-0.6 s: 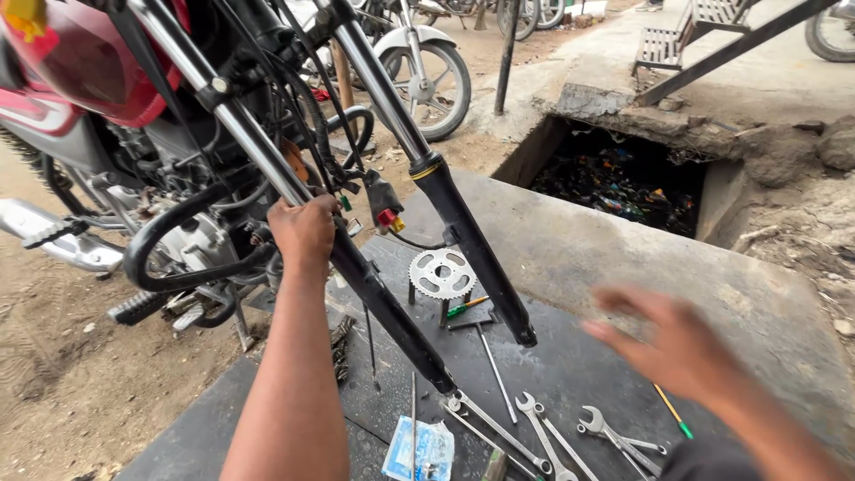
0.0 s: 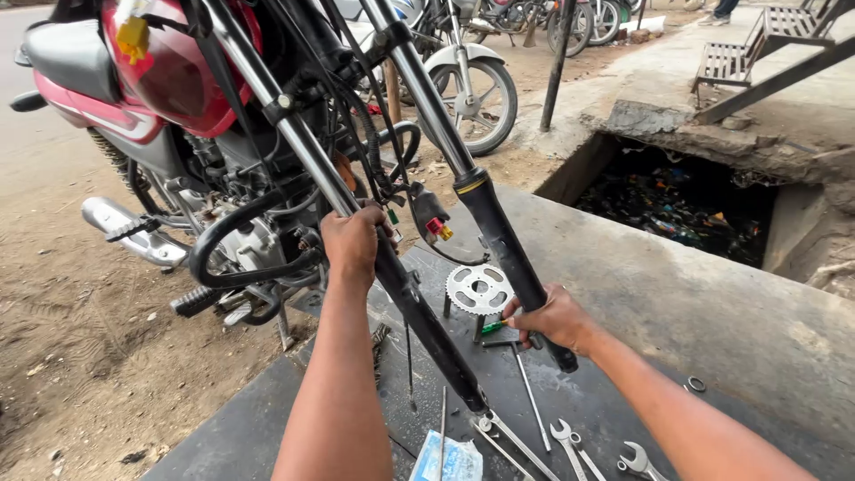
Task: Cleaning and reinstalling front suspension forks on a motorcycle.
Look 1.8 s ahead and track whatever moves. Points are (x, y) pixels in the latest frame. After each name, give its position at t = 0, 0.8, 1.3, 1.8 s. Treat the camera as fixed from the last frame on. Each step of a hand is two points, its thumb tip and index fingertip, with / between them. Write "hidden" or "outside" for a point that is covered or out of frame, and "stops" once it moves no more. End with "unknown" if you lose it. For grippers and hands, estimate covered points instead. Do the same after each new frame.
left hand: (379, 213)/(377, 211) (357, 205)/(350, 203) unknown
right hand: (510, 323)/(510, 318) (530, 356)/(536, 344) unknown

